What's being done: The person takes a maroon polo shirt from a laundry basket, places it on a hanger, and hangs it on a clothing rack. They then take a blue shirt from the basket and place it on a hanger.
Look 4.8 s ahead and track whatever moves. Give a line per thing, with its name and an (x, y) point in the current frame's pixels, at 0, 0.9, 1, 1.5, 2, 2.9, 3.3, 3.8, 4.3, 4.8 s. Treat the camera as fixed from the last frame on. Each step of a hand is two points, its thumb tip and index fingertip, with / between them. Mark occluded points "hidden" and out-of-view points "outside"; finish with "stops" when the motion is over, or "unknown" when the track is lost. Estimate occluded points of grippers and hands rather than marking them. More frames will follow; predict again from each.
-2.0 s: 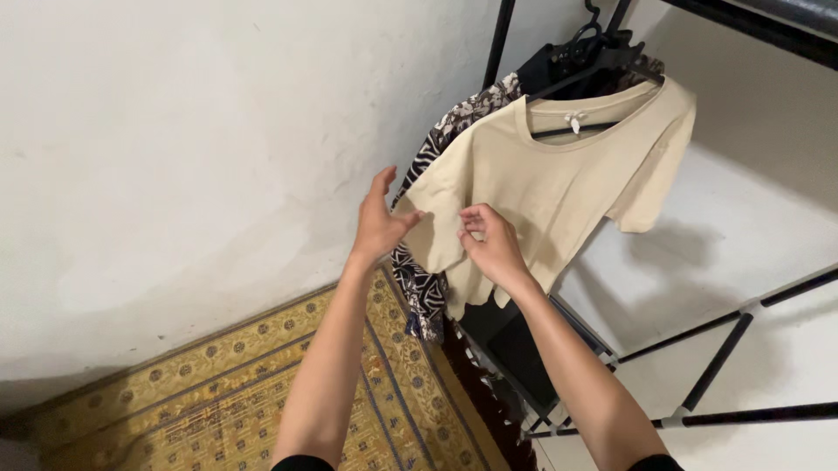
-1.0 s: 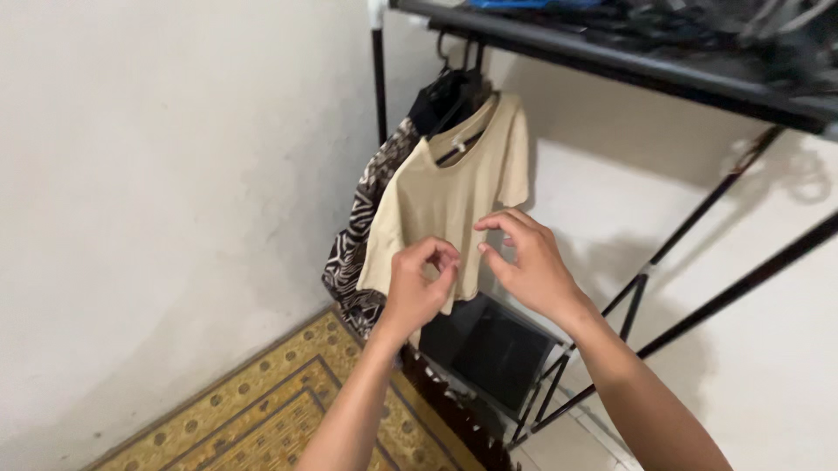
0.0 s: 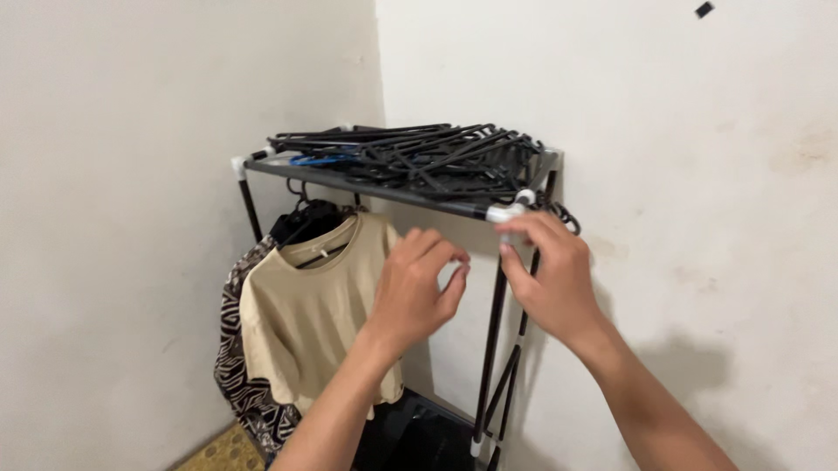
black plastic hanger: hidden hidden hidden (398, 124) (396, 133) (172, 303) outside outside outside outside
left hand: (462, 269)/(460, 262) (431, 178)/(417, 170) (431, 169)/(416, 164) (393, 159)/(380, 164) (379, 195)/(366, 206) (93, 412)/(70, 435) outside outside outside outside
right hand: (505, 246)/(503, 229) (460, 182)/(455, 176) (462, 183)/(458, 173) (458, 187)/(461, 150) (484, 189)/(499, 147) (254, 304)/(264, 245) (9, 463)/(24, 387) outside outside outside

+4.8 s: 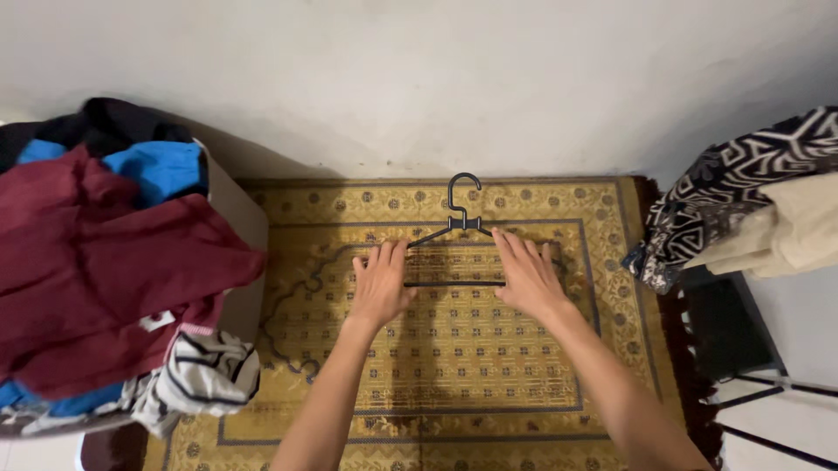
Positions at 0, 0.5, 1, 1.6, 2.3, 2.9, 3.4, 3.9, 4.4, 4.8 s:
black plastic hanger: (462, 251) (456, 241) (458, 237) (437, 265) stops
maroon polo shirt: (105, 275) (105, 275) (105, 275) (105, 275) (105, 275) (72, 287) (32, 275) (157, 253) (396, 292) (465, 323)
left hand: (414, 290)/(403, 238) (427, 284)/(412, 239) (429, 280)/(414, 230) (414, 310)/(413, 285) (140, 370)/(125, 340) outside outside (58, 318)/(10, 270) (337, 322)/(326, 285) (406, 341)/(399, 309)
right hand: (501, 292)/(499, 228) (487, 276)/(486, 225) (485, 274)/(485, 224) (435, 307)/(432, 283) (176, 356)/(150, 289) (52, 357)/outside (22, 305)/outside (125, 311)/(88, 292) (437, 334)/(419, 315) (528, 346)/(512, 328)

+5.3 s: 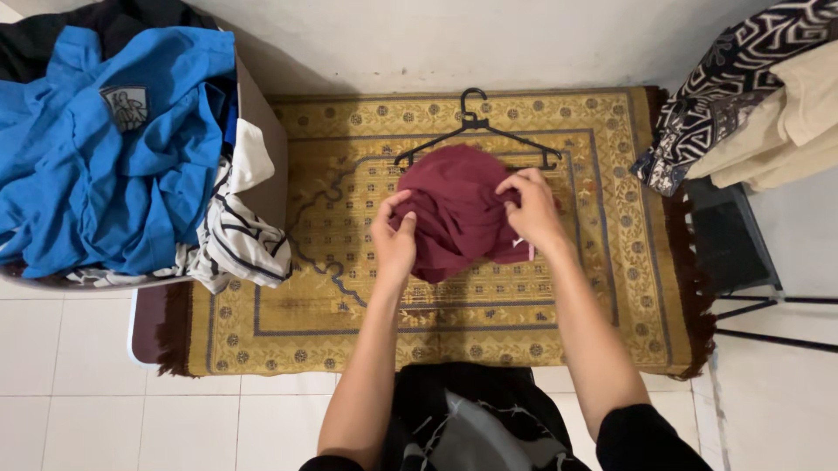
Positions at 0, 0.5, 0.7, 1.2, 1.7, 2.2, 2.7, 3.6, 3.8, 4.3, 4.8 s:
maroon polo shirt: (461, 209) (462, 200) (461, 202) (456, 204) (462, 210) (454, 220) (443, 219) (439, 234) (427, 234) stops
left hand: (412, 213)/(411, 192) (441, 220)/(434, 203) (449, 244)/(439, 212) (408, 224)/(422, 205) (427, 253)/(424, 222) (405, 242)/(422, 231) (344, 211)/(359, 193) (413, 215)/(405, 171) (369, 216)/(366, 180) (419, 229)/(396, 183) (407, 196)/(402, 192)
right hand: (508, 206)/(498, 195) (447, 234)/(447, 226) (468, 219)/(471, 215) (492, 226)/(503, 192) (495, 220)/(493, 194) (454, 268)/(453, 210) (494, 211)/(493, 206) (432, 185)/(419, 185) (463, 191)/(459, 168) (461, 209)/(489, 201) (476, 191)/(473, 191)

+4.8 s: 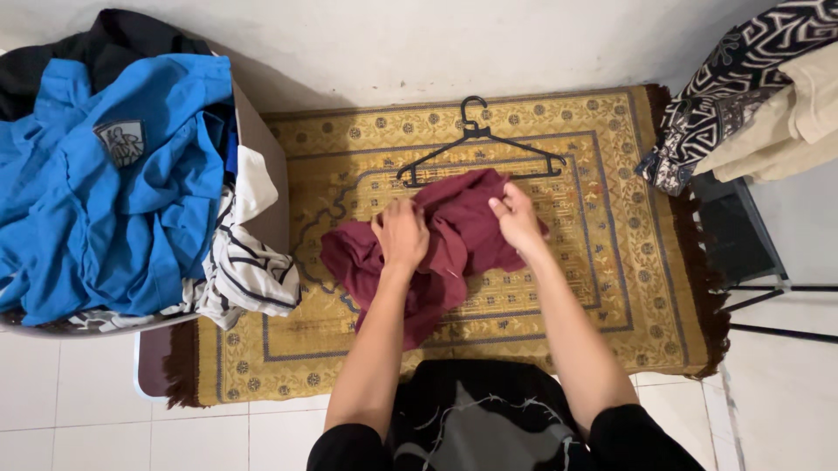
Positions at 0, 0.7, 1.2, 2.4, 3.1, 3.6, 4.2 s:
maroon polo shirt: (443, 243) (493, 164) (465, 211) (470, 229) (470, 226) stops
left hand: (419, 209)/(414, 205) (408, 152)/(415, 150) (388, 227)/(383, 210) (386, 240)/(376, 227) (425, 235)/(426, 231) (394, 282)/(407, 273) (452, 226)/(452, 211)
right hand: (491, 199)/(487, 200) (566, 129)/(564, 122) (465, 252)/(467, 254) (482, 248)/(479, 231) (502, 218)/(494, 220) (507, 222)/(509, 221) (502, 236)/(510, 237)

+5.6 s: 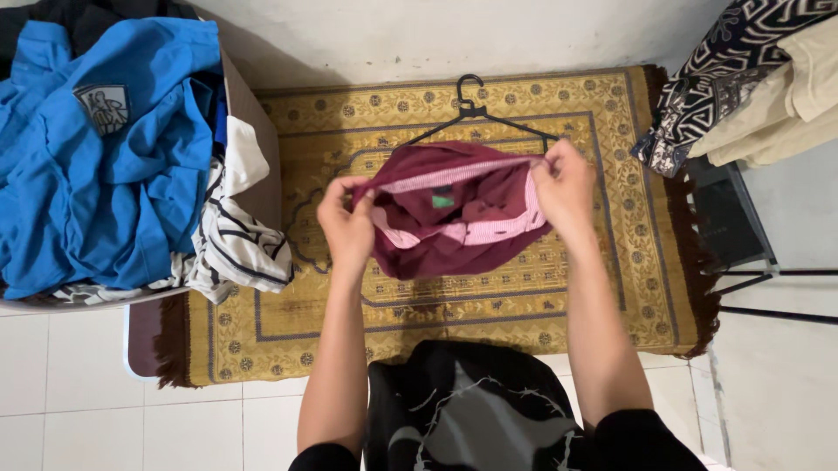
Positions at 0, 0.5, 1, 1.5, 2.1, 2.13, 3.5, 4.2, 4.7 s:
left hand: (371, 191)/(369, 180) (431, 232)/(437, 212) (397, 228)/(373, 195) (323, 213)/(324, 213) (423, 230)/(416, 216) (423, 228)/(417, 217) (425, 229)/(420, 201) (378, 192)/(376, 195) (427, 235)/(418, 225)
right hand: (538, 161)/(547, 168) (507, 208)/(521, 165) (491, 221)/(476, 212) (561, 145)/(555, 141) (510, 204)/(527, 202) (509, 206)/(523, 204) (457, 215)/(458, 207) (506, 199)/(503, 200) (459, 230)/(445, 217)

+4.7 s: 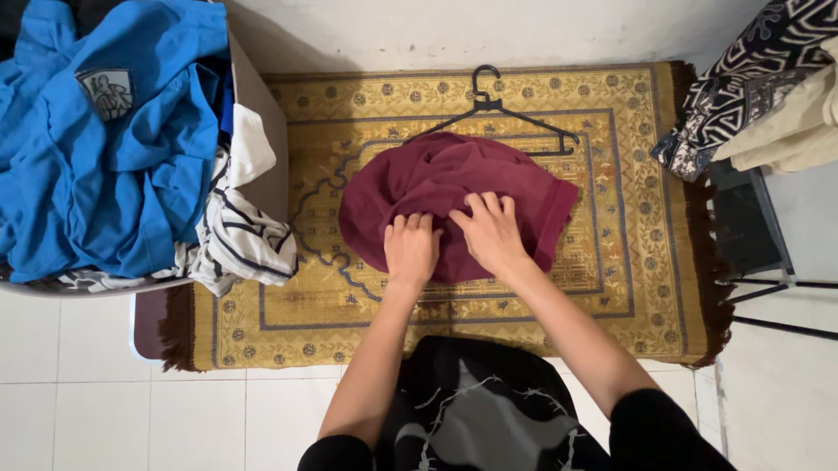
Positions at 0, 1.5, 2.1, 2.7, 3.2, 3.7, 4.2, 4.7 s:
left hand: (437, 231)/(428, 221) (443, 238)/(430, 209) (451, 219)/(445, 214) (453, 216)/(450, 203) (416, 186)/(417, 193) (447, 215)/(435, 207) (392, 218)/(396, 203) (413, 215)/(418, 203)
right hand: (470, 228)/(457, 214) (460, 226)/(470, 212) (469, 225)/(467, 224) (487, 200)/(491, 198) (485, 205)/(497, 191) (471, 204)/(464, 193) (499, 214)/(494, 199) (505, 206)/(518, 188)

